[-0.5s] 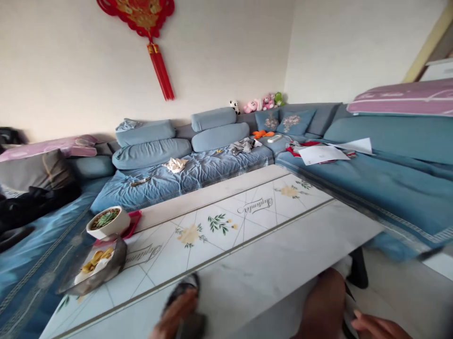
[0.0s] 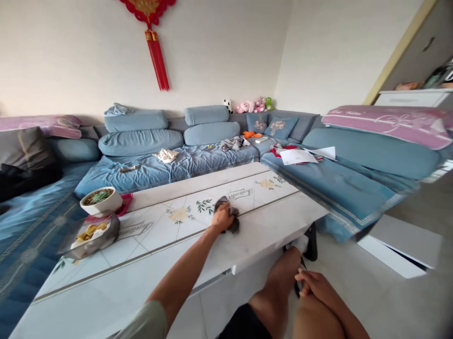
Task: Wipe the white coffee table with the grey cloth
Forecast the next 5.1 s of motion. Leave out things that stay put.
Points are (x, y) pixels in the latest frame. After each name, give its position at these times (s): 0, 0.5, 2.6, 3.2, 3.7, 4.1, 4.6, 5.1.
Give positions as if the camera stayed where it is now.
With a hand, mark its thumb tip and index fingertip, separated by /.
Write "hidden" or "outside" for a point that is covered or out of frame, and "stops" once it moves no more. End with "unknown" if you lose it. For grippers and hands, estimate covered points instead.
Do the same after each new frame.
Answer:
dark grey cloth: (227, 215) (194, 282) (260, 230) (244, 250) (230, 264) (261, 231) (227, 266) (250, 243)
left hand: (229, 218)/(232, 209) (182, 301)/(206, 265) (257, 224)/(264, 222) (240, 240)/(250, 238) (226, 251)/(239, 249) (256, 226)/(262, 224) (221, 254)/(235, 252) (245, 234)/(253, 234)

